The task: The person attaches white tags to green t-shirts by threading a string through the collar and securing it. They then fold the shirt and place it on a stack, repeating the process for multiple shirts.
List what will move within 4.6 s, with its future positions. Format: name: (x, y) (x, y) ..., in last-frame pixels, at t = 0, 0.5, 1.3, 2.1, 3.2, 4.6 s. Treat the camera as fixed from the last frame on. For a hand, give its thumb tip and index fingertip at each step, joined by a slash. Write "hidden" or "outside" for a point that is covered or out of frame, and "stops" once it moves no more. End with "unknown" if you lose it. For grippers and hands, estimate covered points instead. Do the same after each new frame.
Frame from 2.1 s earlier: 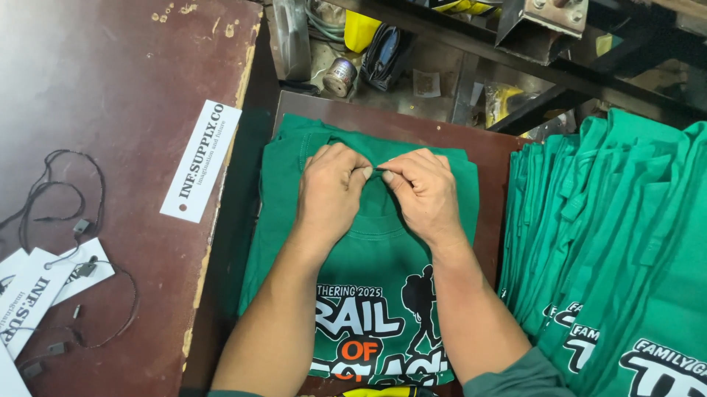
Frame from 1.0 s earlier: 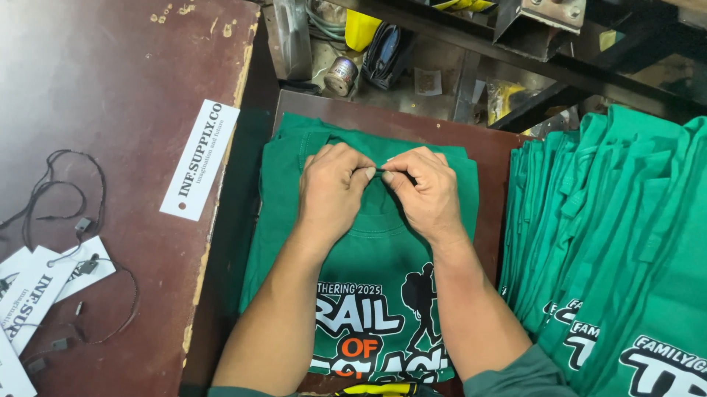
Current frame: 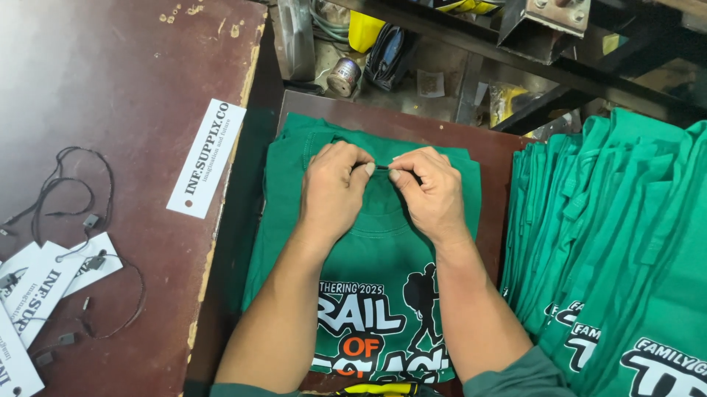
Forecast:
left hand: (370, 168)/(370, 165) (373, 170)/(374, 168) (373, 169)/(371, 171) (379, 173)/(376, 172) (375, 169)/(375, 158) (385, 168)/(386, 159)
right hand: (390, 168)/(391, 171) (390, 169)/(390, 171) (389, 169)/(391, 173) (388, 167)/(387, 170) (425, 158)/(416, 154) (483, 189)/(477, 184)

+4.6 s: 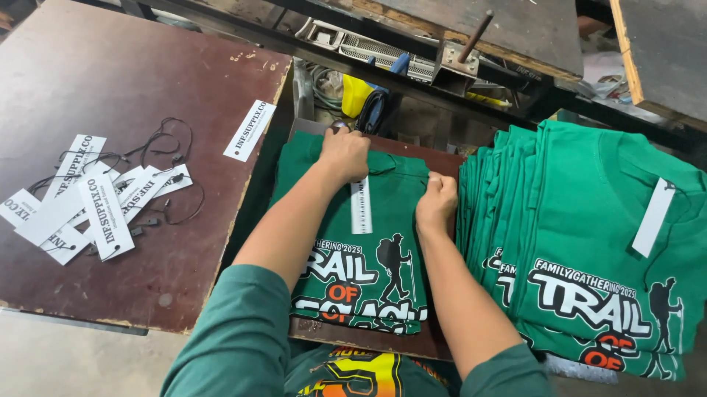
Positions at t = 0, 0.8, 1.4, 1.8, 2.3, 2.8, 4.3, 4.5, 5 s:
white hang tag with black string: (360, 205) (360, 205) (360, 205) (360, 205) (360, 205) (360, 205) (368, 182) stops
left hand: (362, 157)/(364, 155) (354, 138)/(352, 138) (417, 317)/(414, 284) (410, 300)/(405, 295) (404, 311)/(414, 292) (401, 302)/(412, 288) (357, 307)/(365, 272) (338, 309)/(351, 276) (344, 297)/(331, 293)
right hand: (433, 180)/(430, 178) (438, 185)/(434, 182) (440, 212)/(445, 196) (441, 227)/(448, 211) (423, 195)/(424, 194) (423, 266)/(417, 254) (394, 221)/(389, 209) (393, 224)/(392, 198) (390, 219)/(389, 203)

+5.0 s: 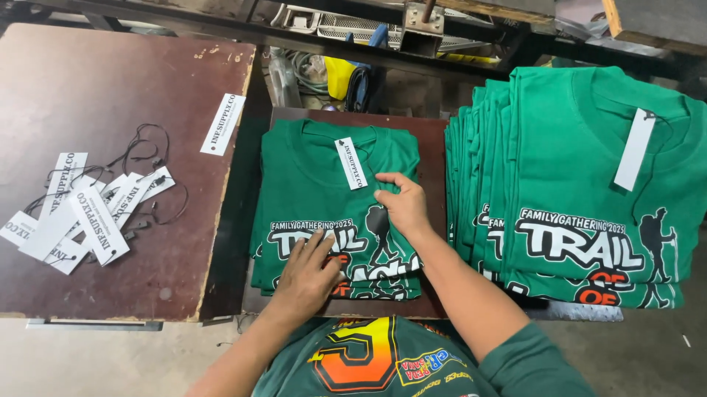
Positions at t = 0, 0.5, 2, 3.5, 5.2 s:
green printed t-shirt: (337, 204) (338, 203) (530, 188) (532, 158) (532, 158)
white hang tag with black string: (350, 163) (352, 163) (662, 82) (640, 106) hidden
left hand: (342, 274)/(328, 272) (314, 273)/(331, 259) (610, 183)/(624, 127) (562, 212)/(591, 152) (161, 99)/(157, 90)
right hand: (378, 194)/(376, 178) (382, 199)/(378, 179) (705, 201)/outside (663, 106)/(662, 101) (387, 86)/(383, 82)

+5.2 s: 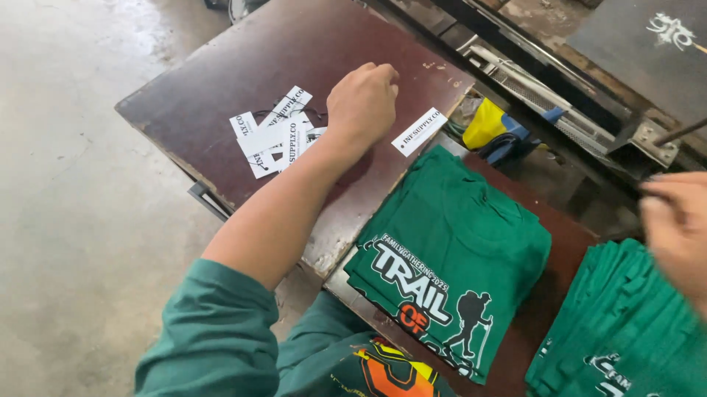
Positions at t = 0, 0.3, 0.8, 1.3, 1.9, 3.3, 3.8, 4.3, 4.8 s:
white hang tag with black string: hidden hidden hidden hidden hidden (323, 162) (340, 114) (365, 90) (396, 55)
left hand: (389, 92)/(390, 84) (365, 70)/(369, 64) (337, 79)/(341, 77) (347, 127)/(337, 124) (341, 141)/(346, 131) (317, 56)/(311, 61) (329, 44)/(321, 59) (365, 115)/(367, 109) (331, 39)/(367, 55)
right hand: (597, 192)/(597, 186) (385, 161)/(386, 150) (357, 139)/(354, 132) (382, 109)/(380, 121) (399, 106)/(398, 115) (343, 154)/(341, 143) (361, 99)/(362, 99) (384, 78)/(379, 75) (439, 52)/(438, 49)

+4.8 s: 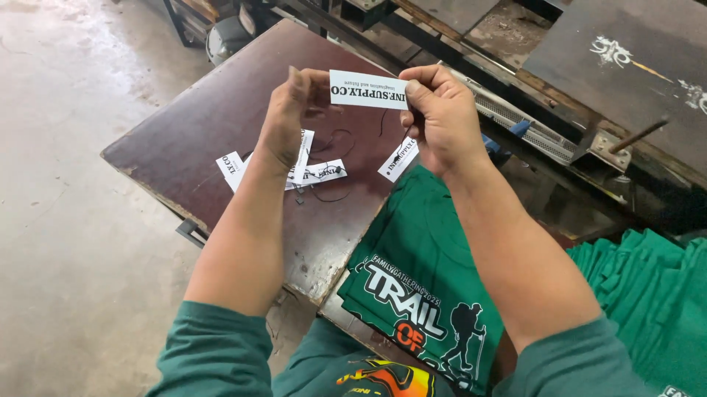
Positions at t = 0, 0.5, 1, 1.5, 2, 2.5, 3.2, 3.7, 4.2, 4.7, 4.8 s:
white hang tag with black string: (369, 90) (452, 163) (456, 296) (444, 294) (440, 293) (440, 295) (439, 299) (439, 299) (449, 306) stops
left hand: (308, 79)/(342, 89) (432, 182)/(439, 179) (469, 226)/(468, 223) (486, 217)/(485, 216) (448, 221)/(453, 218) (469, 223)/(468, 217) (468, 210)/(463, 209) (455, 201)/(450, 201) (465, 207)/(460, 206) (469, 217)/(466, 216) (470, 215)/(466, 215)
right hand: (407, 83)/(406, 80) (479, 165)/(479, 162) (478, 266)/(479, 247) (491, 232)/(491, 221) (482, 234)/(482, 226) (470, 229)/(475, 233) (482, 217)/(480, 209) (470, 222)/(474, 208) (475, 229)/(477, 219) stops

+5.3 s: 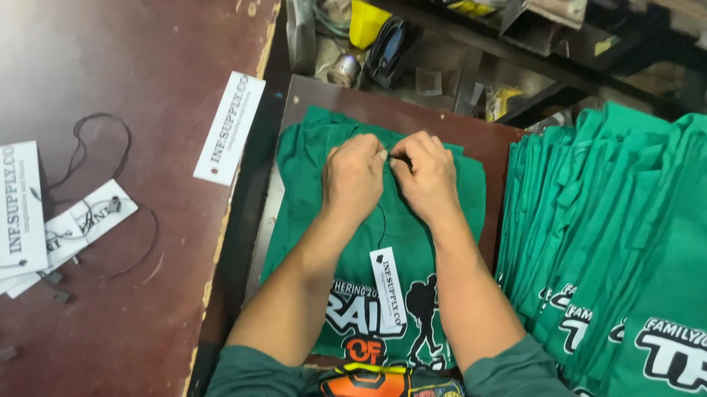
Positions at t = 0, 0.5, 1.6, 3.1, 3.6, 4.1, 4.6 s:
left hand: (382, 153)/(378, 154) (389, 162)/(384, 160) (390, 167)/(385, 169) (395, 167)/(391, 170) (393, 157)/(392, 159) (392, 158)/(390, 156) (398, 162)/(395, 159)
right hand: (393, 159)/(397, 157) (396, 151)/(401, 155) (403, 150)/(402, 157) (411, 150)/(413, 149) (413, 153)/(408, 155) (407, 155)/(406, 163) (405, 158)/(407, 166)

